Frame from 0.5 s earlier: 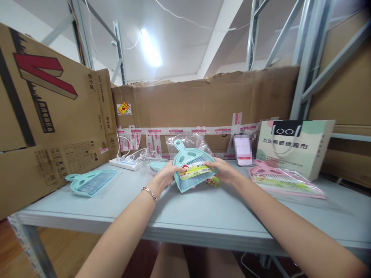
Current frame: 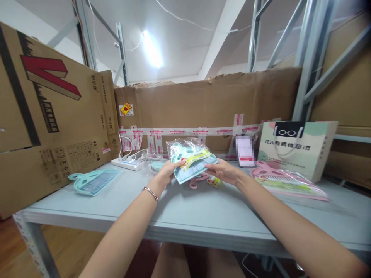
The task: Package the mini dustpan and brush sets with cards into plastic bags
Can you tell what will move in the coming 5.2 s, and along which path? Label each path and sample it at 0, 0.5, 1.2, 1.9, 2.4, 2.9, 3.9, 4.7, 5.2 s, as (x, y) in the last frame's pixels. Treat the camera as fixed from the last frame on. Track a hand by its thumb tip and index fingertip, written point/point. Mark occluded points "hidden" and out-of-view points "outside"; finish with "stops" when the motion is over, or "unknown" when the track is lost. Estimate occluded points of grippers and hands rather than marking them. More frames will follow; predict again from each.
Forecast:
bagged teal dustpan and brush set: (192, 161) (194, 160) (194, 162) (195, 158) (186, 167) (195, 158) (195, 159) (199, 152) (191, 146)
left hand: (187, 163)/(185, 162) (186, 166)/(186, 162) (186, 164)/(186, 163) (178, 152)/(182, 157) unknown
right hand: (205, 166)/(202, 160) (206, 163)/(207, 159) (203, 161)/(204, 158) (204, 158)/(206, 156) (195, 165)/(192, 167) (204, 157)/(203, 156) (205, 159)/(207, 157) (209, 156)/(212, 156) (204, 168)/(211, 140)

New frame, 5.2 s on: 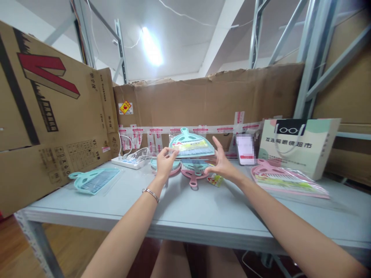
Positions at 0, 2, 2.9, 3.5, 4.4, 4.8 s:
bagged teal dustpan and brush set: (191, 144) (282, 180) stops
teal mini dustpan: (162, 164) (162, 164) (179, 154) (201, 163) (174, 148) (181, 152)
teal mini brush: (196, 166) (196, 166) (196, 166) (200, 160) (206, 154) (210, 162)
left hand: (180, 150)/(176, 153) (191, 177)/(200, 175) (167, 157)/(172, 158) (181, 150)/(182, 149) (160, 146)/(163, 146) (169, 148)/(171, 149)
right hand: (204, 166)/(211, 138) (279, 162)/(290, 157) (213, 150)/(212, 149) (204, 155)/(205, 153) (218, 148)/(217, 145) (225, 142)/(226, 143)

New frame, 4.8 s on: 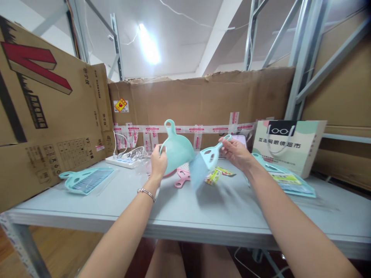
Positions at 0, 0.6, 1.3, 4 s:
teal mini dustpan: (177, 151) (192, 160) (197, 174) hidden
teal mini brush: (206, 161) (198, 164) (196, 171) hidden
yellow-green product card: (225, 171) hidden hidden (201, 149)
left hand: (165, 147)/(167, 148) (186, 152)/(190, 157) (192, 162)/(194, 162) unknown
right hand: (220, 141)/(221, 143) (206, 142)/(208, 144) (196, 153)/(194, 152) (194, 158)/(195, 159)

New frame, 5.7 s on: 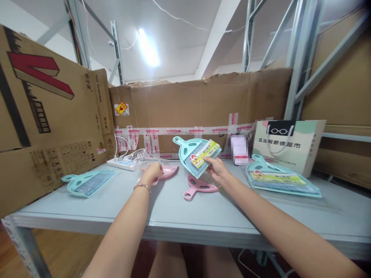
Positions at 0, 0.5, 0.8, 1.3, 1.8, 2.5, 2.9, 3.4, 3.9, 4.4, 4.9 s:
teal mini dustpan: (197, 155) (193, 160) (189, 164) (195, 154) (192, 160) (192, 163) (193, 161) (186, 166) (182, 165) (189, 160) (192, 162)
teal mini brush: (194, 152) (189, 158) (185, 162) (191, 150) (189, 153) (189, 158) (190, 155) (183, 160) (180, 159) (187, 156) (189, 157)
yellow-green product card: (205, 154) (201, 158) (197, 161) (203, 153) (196, 163) (191, 164) (194, 161) (189, 165) (186, 162) (192, 158) (193, 160)
clear plastic bag: (152, 162) (159, 146) (169, 146) (185, 140) (190, 150) (190, 158) (192, 156) (185, 161) (180, 160) (187, 158) (190, 160)
left hand: (164, 170)/(165, 170) (161, 156)/(167, 153) (171, 158)/(179, 154) (181, 154)/(175, 149) (189, 164)/(185, 155) (182, 163)/(183, 162) (180, 164)/(182, 161) (173, 155)/(173, 157) (164, 156)/(166, 157) (184, 160)/(183, 155) (184, 158)/(184, 161)
right hand: (202, 158)/(205, 153) (199, 161)/(201, 156) (195, 164)/(195, 158) (199, 158)/(201, 153) (203, 154)/(202, 153) (201, 162)/(199, 160) (204, 158)/(202, 157) (199, 160)/(198, 162) (197, 160)/(196, 164) (203, 158)/(202, 162) (203, 159)/(203, 159)

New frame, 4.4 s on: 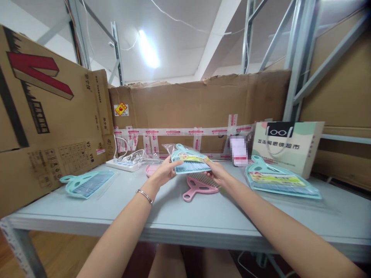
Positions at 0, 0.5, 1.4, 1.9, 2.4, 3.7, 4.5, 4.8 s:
teal mini dustpan: (189, 161) (191, 163) (193, 151) (189, 153) (190, 153) (281, 171) (279, 178) (279, 178)
teal mini brush: (187, 157) (189, 158) (192, 148) (188, 150) (189, 148) (277, 167) (274, 172) (274, 172)
yellow-green product card: (191, 159) (192, 162) (196, 154) (191, 156) (191, 158) (285, 177) (285, 183) (285, 183)
clear plastic bag: (187, 159) (190, 161) (193, 151) (189, 153) (190, 153) (281, 172) (280, 179) (280, 179)
pink mini dustpan: (152, 171) (152, 171) (152, 171) (152, 171) (152, 171) (152, 171) (162, 170) (198, 163)
left hand: (184, 161)/(183, 156) (184, 159)/(183, 162) (184, 169)/(184, 154) (177, 154)/(176, 150) (177, 167)/(177, 162) (183, 156)/(182, 160) (169, 175)/(168, 176) (174, 165)/(182, 169)
right hand: (203, 159)/(202, 164) (202, 160)/(203, 160) (205, 161)/(207, 158) (203, 156)/(206, 155) (201, 158)/(205, 154) (306, 174)/(302, 171) (203, 156)/(201, 152) (206, 153)/(204, 154)

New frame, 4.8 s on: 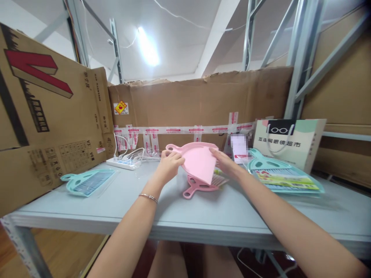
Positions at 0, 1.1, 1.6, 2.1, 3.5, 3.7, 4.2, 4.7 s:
pink mini dustpan: (198, 161) (160, 151) (200, 175) (196, 177) (197, 187) stops
pink mini brush: (201, 185) (201, 172) (191, 173) (194, 174) (196, 183) stops
left hand: (174, 164)/(182, 168) (150, 149)/(147, 143) (190, 156)/(191, 154) (189, 159)/(191, 159) (193, 162)/(191, 172) (193, 163)/(189, 173) (193, 164)/(189, 173) (193, 163)/(191, 171)
right hand: (206, 151)/(204, 153) (200, 169)/(196, 169) (190, 157)/(192, 159) (197, 155)/(194, 157) (192, 161)/(191, 165) stops

